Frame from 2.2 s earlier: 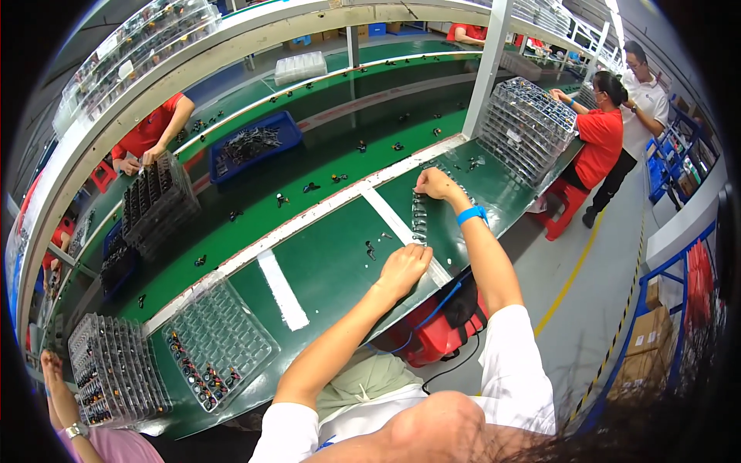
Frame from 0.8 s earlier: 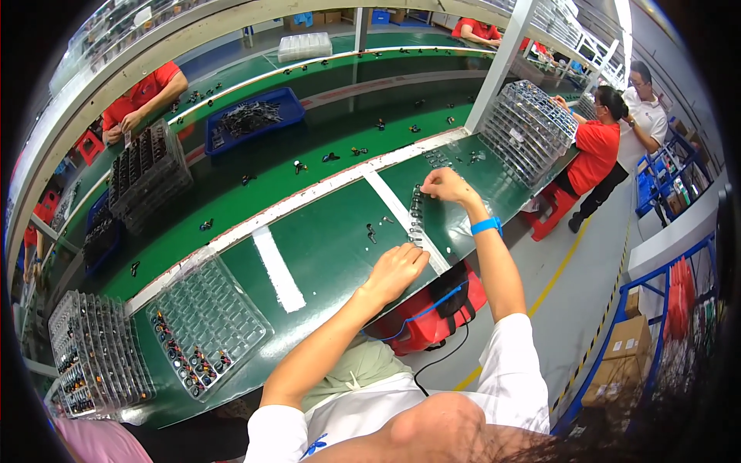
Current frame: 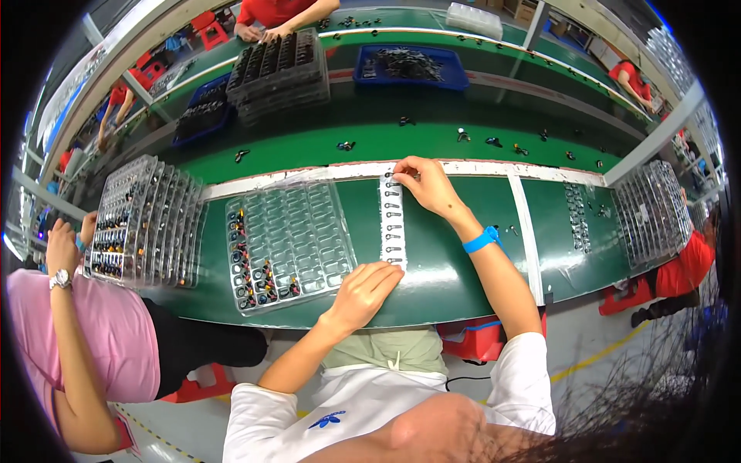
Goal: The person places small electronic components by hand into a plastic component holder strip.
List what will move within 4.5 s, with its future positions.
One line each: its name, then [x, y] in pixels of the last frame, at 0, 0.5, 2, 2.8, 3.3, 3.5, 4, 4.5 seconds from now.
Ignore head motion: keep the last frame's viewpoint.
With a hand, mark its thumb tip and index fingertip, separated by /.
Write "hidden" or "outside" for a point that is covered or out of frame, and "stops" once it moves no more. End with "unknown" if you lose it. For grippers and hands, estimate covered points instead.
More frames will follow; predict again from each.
black earbud body with orange tab: hidden hidden hidden [259, 271] [357, 197] [382, 196] stops
small black earbud cover: hidden hidden hidden [391, 202] [395, 203] [389, 201] [388, 218] [390, 223]
left hand: [387, 284]/[398, 273] [392, 288]/[403, 275] [424, 231]/[400, 199] [266, 271]/[266, 258] [350, 208]/[353, 192] [375, 213]/[376, 197] [378, 229]/[380, 209] [381, 231]/[382, 216]
right hand: [396, 176]/[397, 173] [398, 182]/[398, 178] [408, 171]/[407, 169] [403, 206]/[399, 197] [405, 212]/[403, 202] [402, 215]/[398, 204] [398, 226]/[395, 214] [395, 229]/[393, 217]

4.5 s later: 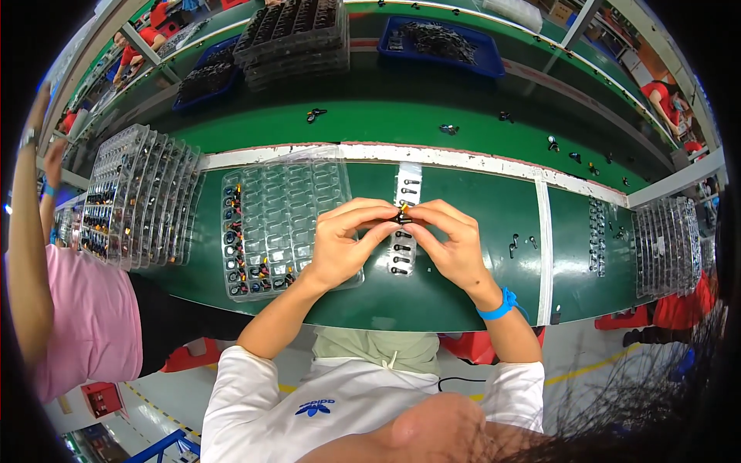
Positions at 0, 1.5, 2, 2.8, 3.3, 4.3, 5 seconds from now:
black earbud body with orange tab: [402, 215] [430, 119] stops
black earbud body with orange tab: hidden hidden [231, 197] [225, 173] [403, 226] [403, 226] [407, 215]
small black earbud cover: hidden hidden [419, 184] [409, 194] [404, 206] [400, 219] [393, 203]
left hand: [392, 228]/[395, 211] [408, 260]/[407, 247] [234, 192]/[237, 180] [228, 173]/[230, 160] [384, 204]/[393, 191] [389, 229]/[392, 214] [381, 207]/[383, 191]
right hand: [408, 227]/[408, 214] [426, 180]/[422, 173] [431, 190]/[429, 182] [421, 200]/[420, 190] [417, 211]/[413, 201] [404, 226]/[404, 214] [410, 208]/[409, 197]

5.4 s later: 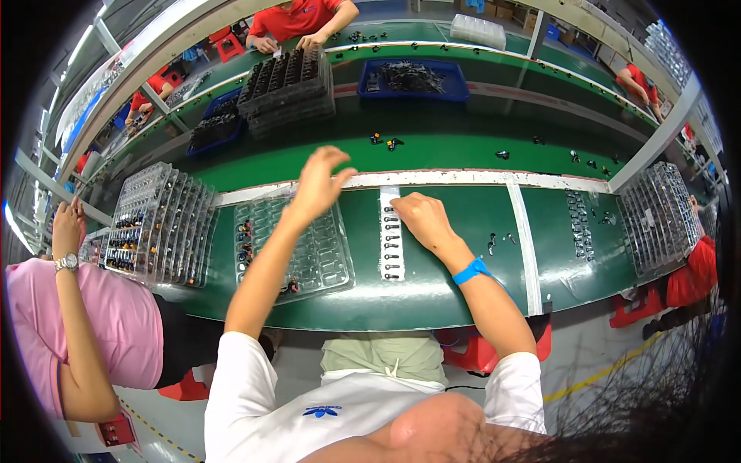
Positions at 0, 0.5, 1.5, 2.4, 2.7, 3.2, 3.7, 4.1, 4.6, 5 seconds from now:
black earbud body with orange tab: [387, 181] [413, 145] stops
black earbud body with orange tab: hidden hidden [330, 218] [359, 219] [362, 220] [365, 223] [370, 218] [368, 218] [371, 216] [363, 216]
small black earbud cover: hidden hidden [383, 210] [373, 232] [376, 233] [379, 237] [375, 226] [373, 229] [375, 227] [366, 220]
left hand: [349, 172]/[343, 161] [396, 275]/[396, 264] [330, 228]/[333, 215] [370, 245]/[371, 227] [370, 245]/[366, 229] [371, 244]/[369, 234] [369, 235]/[367, 219] [367, 236]/[366, 218] [369, 236]/[368, 220] [360, 224]/[359, 210]
right hand: [400, 211]/[395, 205] [406, 213]/[400, 206] [395, 217]/[391, 209] [385, 239]/[379, 229] [386, 242]/[381, 231] [382, 243]/[382, 234] [381, 230]/[375, 223] [379, 237]/[376, 227] [381, 234]/[378, 231] [393, 219]/[386, 219]

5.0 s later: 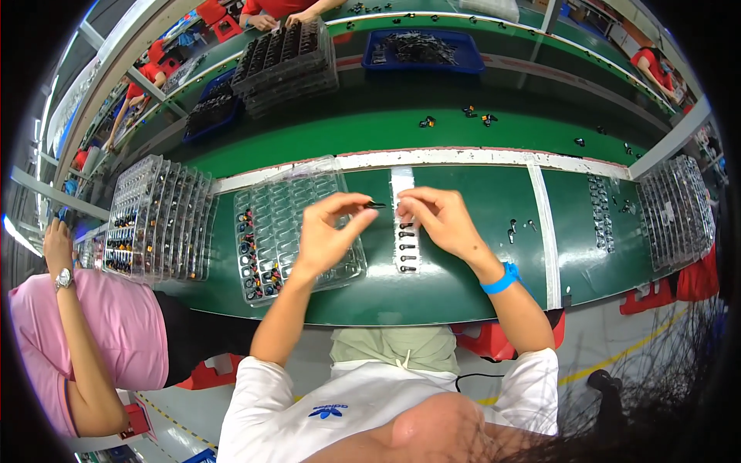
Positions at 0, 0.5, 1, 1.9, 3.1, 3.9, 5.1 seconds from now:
black earbud body with orange tab: [373, 205] [426, 124] stops
small black earbud cover: hidden hidden hidden [393, 204] [387, 223] [383, 213] [379, 217]
left hand: [369, 211]/[367, 195] [393, 237]/[392, 224] [262, 236]/[263, 221] [374, 213]/[370, 195] [379, 234]/[373, 217] [375, 215]/[377, 204] [370, 223]/[363, 208]
right hand: [405, 205]/[398, 205] [414, 210]/[406, 202] [416, 195]/[408, 188] [403, 212]/[400, 202] [396, 228]/[390, 217] [389, 215]/[386, 206] [399, 216]/[389, 209]

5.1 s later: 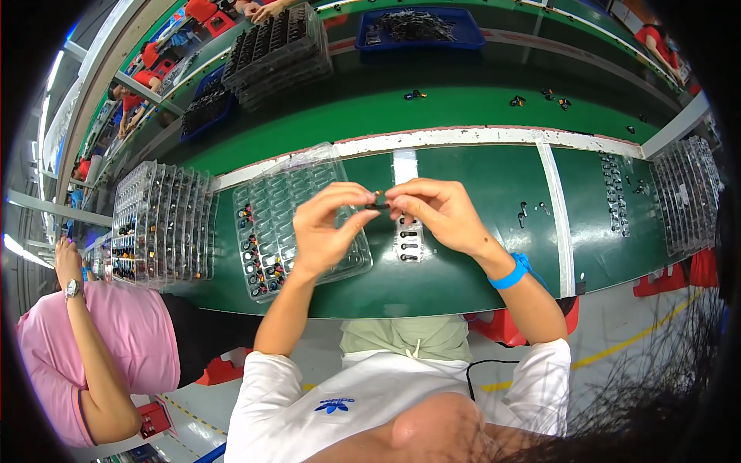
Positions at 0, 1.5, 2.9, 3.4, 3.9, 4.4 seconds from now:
black earbud body with orange tab: [379, 201] [368, 123] stops
small black earbud cover: hidden [404, 177] [384, 216] [385, 220] [385, 223] [380, 219]
left hand: [371, 213]/[362, 198] [291, 249]/[283, 235] [372, 221]/[371, 195] [378, 228]/[374, 213] [377, 232]/[374, 217] [375, 227]/[372, 212]
right hand: [400, 204]/[389, 197] [416, 180]/[409, 173] [396, 219]/[390, 209] [396, 225]/[390, 211] [395, 231]/[388, 219] [390, 223]/[387, 214]

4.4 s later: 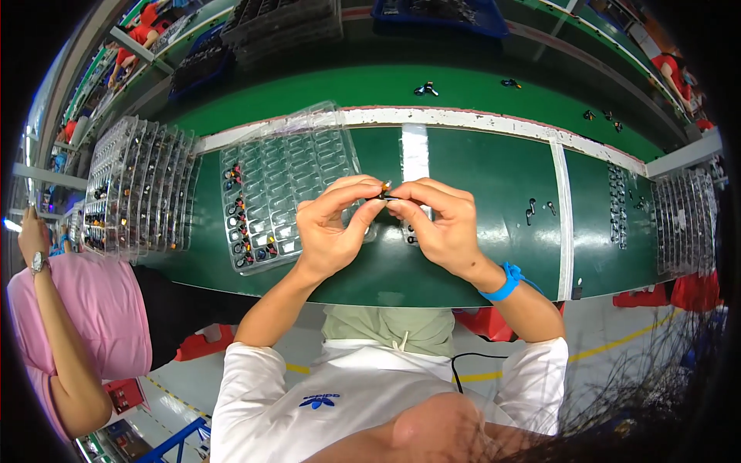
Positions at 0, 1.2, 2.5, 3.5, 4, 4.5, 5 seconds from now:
black earbud body with orange tab: [384, 194] [410, 88] stops
black earbud body with orange tab: hidden hidden [383, 177] [389, 200] [388, 193] [391, 199] [383, 174]
small black earbud cover: hidden hidden [406, 175] [392, 199] [391, 195] [395, 201] [386, 177]
left hand: [379, 206]/[379, 188] [320, 238]/[320, 226] [374, 179]/[379, 162] [386, 212]/[392, 189] [386, 208]/[387, 186] [384, 206]/[386, 193] [375, 178]/[375, 162]
right hand: [397, 203]/[395, 192] [436, 177]/[429, 170] [425, 185]/[422, 176] [411, 209]/[410, 203] [410, 210]/[408, 204] [402, 206]/[402, 195] [419, 191]/[416, 184]

